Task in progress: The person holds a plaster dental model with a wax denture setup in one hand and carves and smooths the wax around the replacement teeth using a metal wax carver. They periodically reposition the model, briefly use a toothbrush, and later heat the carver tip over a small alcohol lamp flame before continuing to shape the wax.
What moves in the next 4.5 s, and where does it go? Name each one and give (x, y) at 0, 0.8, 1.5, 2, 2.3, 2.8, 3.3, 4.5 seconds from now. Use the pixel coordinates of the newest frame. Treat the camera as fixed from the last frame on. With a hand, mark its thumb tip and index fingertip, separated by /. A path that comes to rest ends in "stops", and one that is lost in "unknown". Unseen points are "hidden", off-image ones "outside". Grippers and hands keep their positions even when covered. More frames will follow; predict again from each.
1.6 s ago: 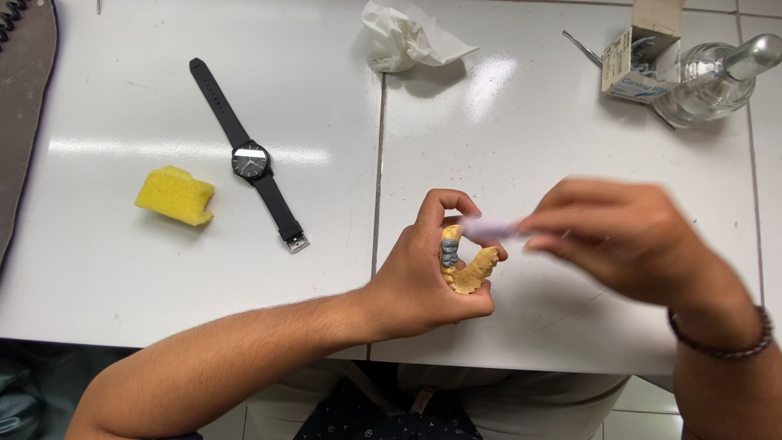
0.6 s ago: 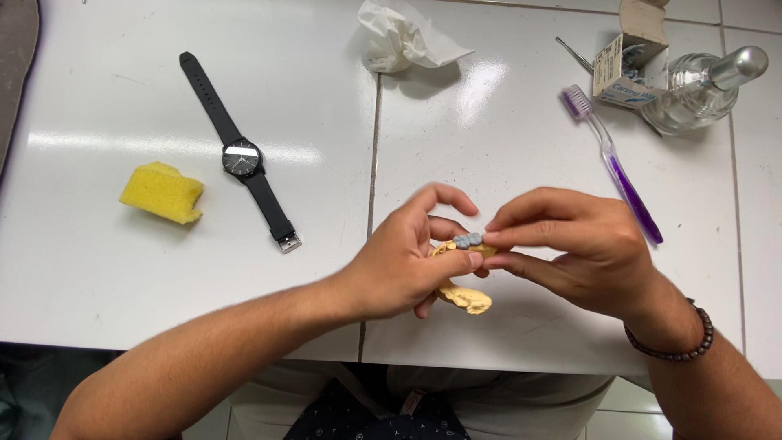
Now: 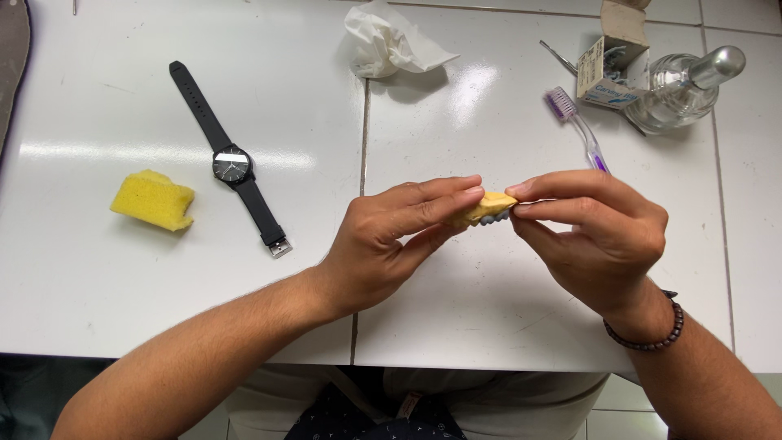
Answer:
yellow plaster dental model with blue wax teeth: (489, 207) (485, 231) (487, 242) (485, 241) (490, 267) (466, 261) (488, 256) (479, 249)
purple toothbrush: (589, 143) (589, 143) (589, 143) (589, 143) (589, 143) (589, 143) (589, 143) (578, 181)
left hand: (461, 229)/(485, 190) (457, 240)/(493, 224) (460, 254)/(491, 230) (459, 255)/(491, 229) (478, 307)/(500, 240) (482, 280)/(459, 244) (484, 283)/(484, 245) (480, 291)/(462, 264)
right hand: (505, 209)/(523, 205) (503, 238)/(521, 239) (500, 246)/(519, 245) (498, 247)/(515, 241) (501, 245)/(514, 239) (478, 288)/(490, 252) (503, 271)/(515, 245) (624, 234)/(638, 219)

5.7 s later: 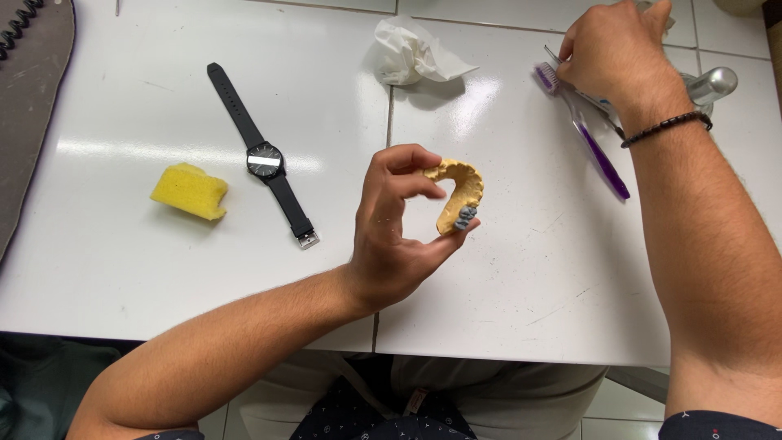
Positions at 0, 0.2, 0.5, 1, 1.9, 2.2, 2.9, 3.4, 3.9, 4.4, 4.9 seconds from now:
yellow plaster dental model with blue wax teeth: (459, 194) (458, 214) (466, 221) (456, 217) (516, 196) (527, 196) (533, 190) (535, 201) stops
metal wax carver: (588, 98) (586, 96) (581, 65) (596, 53) (675, 165) (651, 203) (635, 230) (628, 244) (623, 243) (621, 243) (614, 246)
open cardboard carving wax box: (655, 24) (655, 24) (636, 40) (599, 72) (610, 54) stops
left hand: (475, 224)/(447, 189) (482, 242)/(455, 175) (490, 247)/(475, 182) (484, 237)/(451, 178) (524, 208)/(545, 170) (537, 217)/(549, 159) (537, 212)/(536, 141) (544, 225)/(554, 181) (544, 226)/(551, 186) (549, 231)/(550, 192) (548, 231)/(546, 192)
right hand: (564, 77)/(566, 68) (567, 80)/(567, 59) (559, 50)/(561, 39) outside/(598, 16) (631, 158)/(627, 144) (606, 193)/(622, 182) (573, 218)/(591, 209) (571, 230)/(590, 226) (563, 230)/(586, 228) (564, 231)/(587, 227) (560, 237)/(587, 228)

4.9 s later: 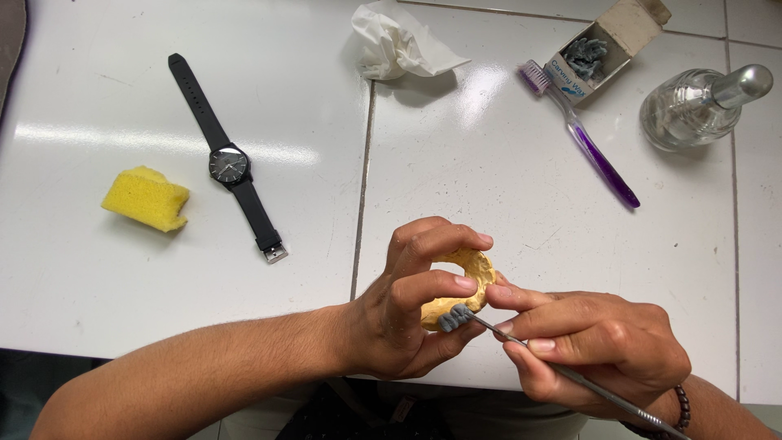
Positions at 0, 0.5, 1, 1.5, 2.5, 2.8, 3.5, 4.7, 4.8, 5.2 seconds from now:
yellow plaster dental model with blue wax teeth: (459, 291) (463, 294) (462, 297) (463, 299) (454, 287) (478, 294) (482, 293) (481, 289) (481, 293) (478, 296)
metal wax carver: (577, 376) (576, 379) (575, 383) (575, 386) (645, 314) (622, 339) (602, 371) (626, 363) (606, 365) (599, 369)
left hand: (490, 325)/(472, 289) (492, 330)/(473, 290) (491, 337)/(472, 296) (492, 338)/(474, 297) (444, 318)/(452, 249) (487, 336)/(477, 254) (496, 341)/(501, 259) (476, 317)/(502, 257) (482, 321)/(501, 254) (476, 323)/(503, 262)
right hand: (505, 337)/(540, 336) (507, 345)/(538, 341) (507, 346)/(539, 344) (505, 350)/(535, 346) (647, 272)/(574, 239) (563, 309)/(569, 295) (522, 325)/(548, 329) (540, 318)/(567, 320) (528, 319)/(554, 321) (519, 328)/(542, 326)

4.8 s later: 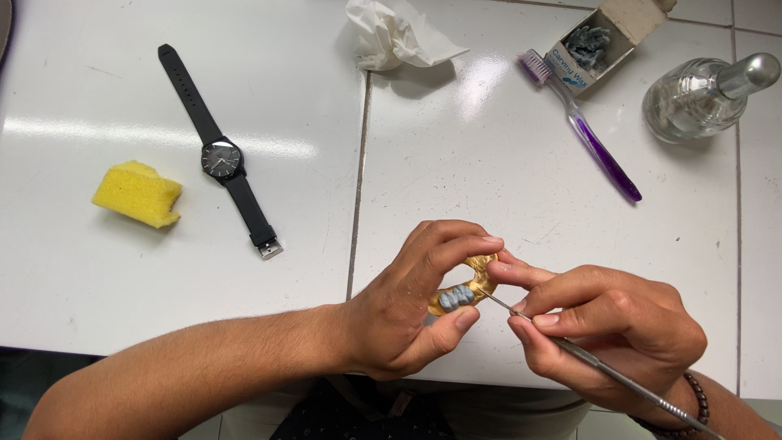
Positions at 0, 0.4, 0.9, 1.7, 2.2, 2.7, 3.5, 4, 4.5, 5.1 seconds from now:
yellow plaster dental model with blue wax teeth: (468, 287) (465, 290) (462, 290) (464, 290) (464, 291) (460, 277) (469, 271) (473, 277) stops
metal wax carver: (595, 362) (588, 365) (582, 362) (583, 359) (583, 363) (647, 344) (583, 346) (586, 349) (589, 347) (595, 348)
left hand: (469, 316)/(487, 248) (465, 318)/(490, 255) (464, 318)/(489, 259) (463, 316)/(489, 259) (467, 316)/(490, 259) (449, 293)/(481, 228) (462, 301)/(483, 234) (471, 303)/(491, 243) (466, 304)/(486, 246) (465, 306)/(484, 246)
right hand: (517, 314)/(542, 316) (507, 323)/(531, 322) (505, 323)/(527, 321) (505, 323)/(529, 321) (501, 321)/(526, 324) (582, 288)/(614, 284) (512, 307)/(536, 306) (513, 313)/(539, 311) (513, 313)/(537, 313) (513, 315)/(532, 314)

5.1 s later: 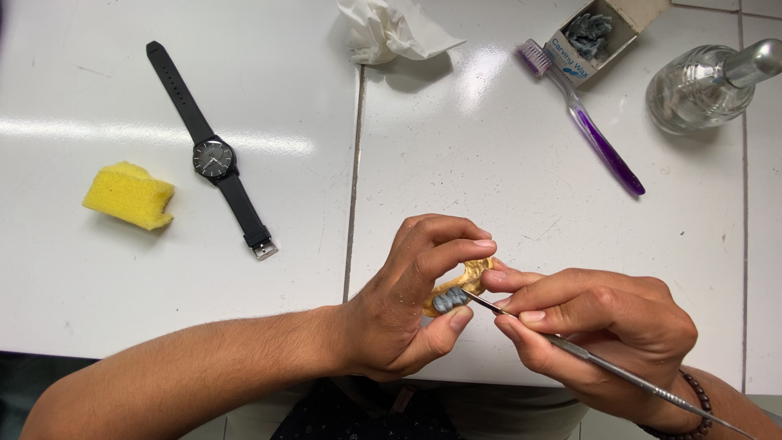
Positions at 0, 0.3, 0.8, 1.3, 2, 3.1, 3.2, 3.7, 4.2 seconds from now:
yellow plaster dental model with blue wax teeth: (461, 285) (464, 285) (451, 293) (456, 291) (458, 292) (457, 272) (451, 273) (434, 259) (427, 256)
metal wax carver: (599, 362) (611, 350) (598, 347) (601, 344) (599, 357) (663, 280) (676, 277) (603, 279) (561, 299)
left hand: (459, 313)/(478, 251) (461, 314)/(481, 255) (453, 318)/(469, 271) (459, 314)/(473, 266) (464, 315)/(473, 266) (449, 290)/(474, 228) (439, 282)/(474, 226) (473, 314)/(448, 206) (459, 296)/(430, 225)
right hand: (511, 324)/(530, 323) (519, 315)/(536, 317) (506, 325)/(536, 329) (512, 324)/(540, 328) (516, 328)/(545, 329) (600, 250)/(593, 231) (618, 236)/(572, 217) (554, 230)/(506, 239) (469, 281)/(474, 241)

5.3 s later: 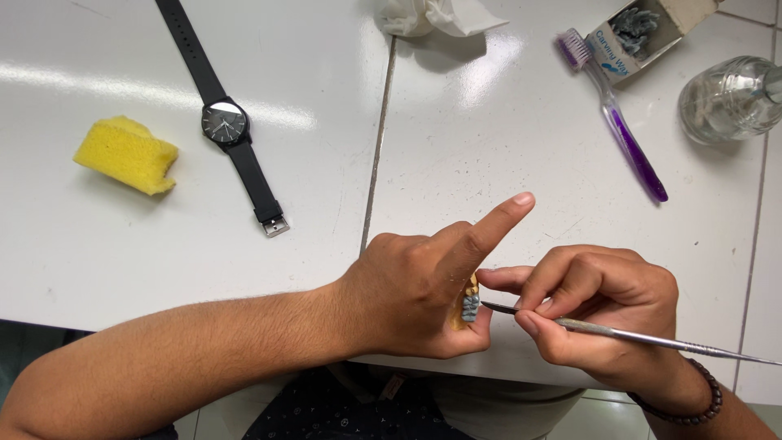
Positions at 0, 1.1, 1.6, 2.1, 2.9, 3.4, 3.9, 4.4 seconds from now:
yellow plaster dental model with blue wax teeth: (467, 302) (459, 305) (469, 273) (468, 270) (464, 269) stops
metal wax carver: (623, 335) (604, 329) (621, 303) (602, 328) (595, 324) (595, 322) (589, 318) (588, 318)
left hand: (475, 307)/(518, 197) (482, 315)/(521, 218) (486, 302)/(498, 204) (486, 292)/(489, 204) (486, 289)/(487, 198) (487, 286)/(486, 198) (478, 279)/(489, 198) (479, 284)/(487, 199)
right hand: (523, 309)/(553, 322) (521, 314)/(543, 313) (538, 279)/(540, 264) (517, 288)/(533, 292) (510, 289)/(523, 293) stops

